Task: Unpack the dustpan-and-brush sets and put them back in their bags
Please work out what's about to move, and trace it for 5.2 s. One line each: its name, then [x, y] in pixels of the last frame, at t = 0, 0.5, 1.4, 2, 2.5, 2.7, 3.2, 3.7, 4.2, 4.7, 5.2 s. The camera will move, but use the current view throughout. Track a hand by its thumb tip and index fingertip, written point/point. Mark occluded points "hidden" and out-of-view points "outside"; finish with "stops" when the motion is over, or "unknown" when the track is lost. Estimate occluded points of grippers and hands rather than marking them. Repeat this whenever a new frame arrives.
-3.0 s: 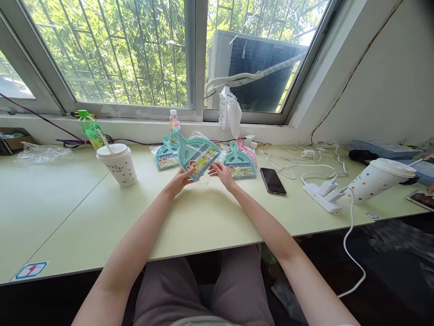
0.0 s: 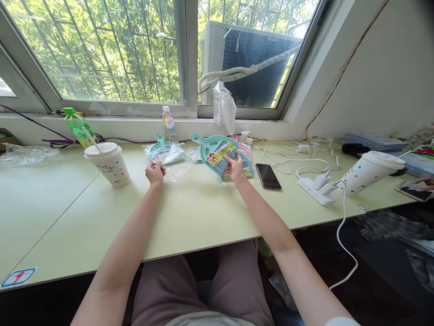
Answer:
teal dustpan: [217, 153] [209, 155] [170, 157] [198, 158] [200, 161] [200, 163] [197, 166] [184, 161] [186, 186] [188, 188] [189, 189]
teal hand brush: [218, 154] [210, 156] [172, 158] [203, 162] [203, 165] [204, 170] [204, 170] [206, 167] [203, 183] [204, 190] [204, 190]
colorful paper label card: [222, 155] [214, 157] [200, 179] [198, 189] stops
clear plastic bag: [169, 163] [162, 156] [160, 165] stops
right hand: [225, 156]/[232, 150] [218, 157]/[223, 151] [203, 178]/[201, 170] [199, 168]/[204, 154] [196, 171]/[200, 164] [197, 173]/[200, 171] [202, 167]/[206, 166] [209, 154]/[212, 158] [198, 167]/[208, 173] [204, 172]/[205, 175] [204, 180]/[205, 177]

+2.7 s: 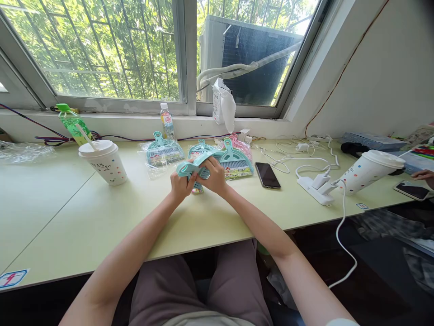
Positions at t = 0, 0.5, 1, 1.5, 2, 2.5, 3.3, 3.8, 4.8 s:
teal dustpan: [199, 161] [195, 165] [182, 159] [184, 184] [186, 187] [187, 188] [198, 188] [198, 189] [190, 172]
teal hand brush: [202, 168] [203, 169] [204, 166] [202, 182] [202, 189] [203, 189] [198, 185] [198, 186] [190, 171]
left hand: [197, 172]/[196, 166] [198, 173]/[195, 165] [162, 153]/[167, 155] [186, 166]/[185, 172] [186, 170]/[188, 173] [189, 172]/[189, 175] [197, 171]/[194, 172] [198, 173]/[198, 173] [184, 166]/[186, 165]
right hand: [195, 172]/[198, 170] [200, 166]/[205, 165] [208, 152]/[211, 157] [197, 165]/[206, 172] [202, 171]/[204, 174] [203, 179]/[203, 176] [198, 168]/[199, 168] [196, 173]/[198, 171] [206, 158]/[199, 160]

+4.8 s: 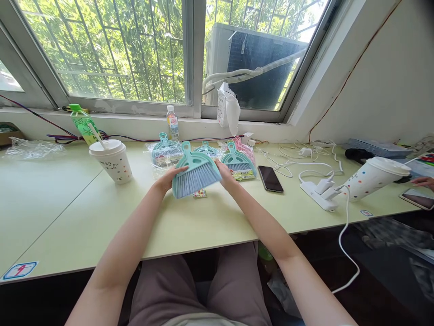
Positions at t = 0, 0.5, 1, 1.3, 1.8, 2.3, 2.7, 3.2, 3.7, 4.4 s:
teal dustpan: [195, 173] [185, 161] [189, 166] [198, 163] [195, 163] [194, 162] [196, 164] stops
teal hand brush: [195, 172] [186, 162] [191, 166] [198, 164] [196, 163] [196, 163] [197, 164] stops
colorful paper label card: [200, 192] [198, 184] [221, 159] [203, 171] [204, 171] [202, 170] [206, 172] [203, 168] stops
left hand: [189, 167]/[190, 165] [184, 166]/[178, 157] [191, 168]/[185, 162] [199, 167]/[195, 163] [199, 171]/[193, 163] [197, 172]/[189, 162] [199, 174]/[192, 163] [198, 173]/[193, 164] [193, 176]/[193, 166] [198, 178]/[194, 165]
right hand: [210, 159]/[204, 161] [194, 186]/[192, 183] [224, 155]/[218, 155] [200, 167]/[198, 160] [210, 166]/[208, 157] [213, 160]/[214, 155] [209, 163]/[207, 156] [205, 170]/[211, 161] stops

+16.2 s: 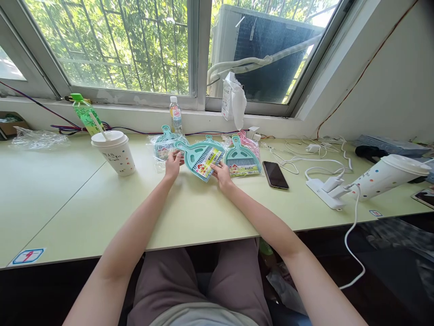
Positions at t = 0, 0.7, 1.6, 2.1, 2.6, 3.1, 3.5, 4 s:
clear plastic bag: [165, 156] [165, 156] [168, 158] [169, 161] [165, 161] [160, 163] [159, 152] [170, 148]
left hand: [183, 151]/[182, 152] [172, 163]/[178, 167] [176, 168]/[183, 167] [193, 168]/[188, 161] [176, 167]/[181, 166] [170, 165]/[176, 163] [167, 158]/[173, 152] [184, 160]/[192, 156]

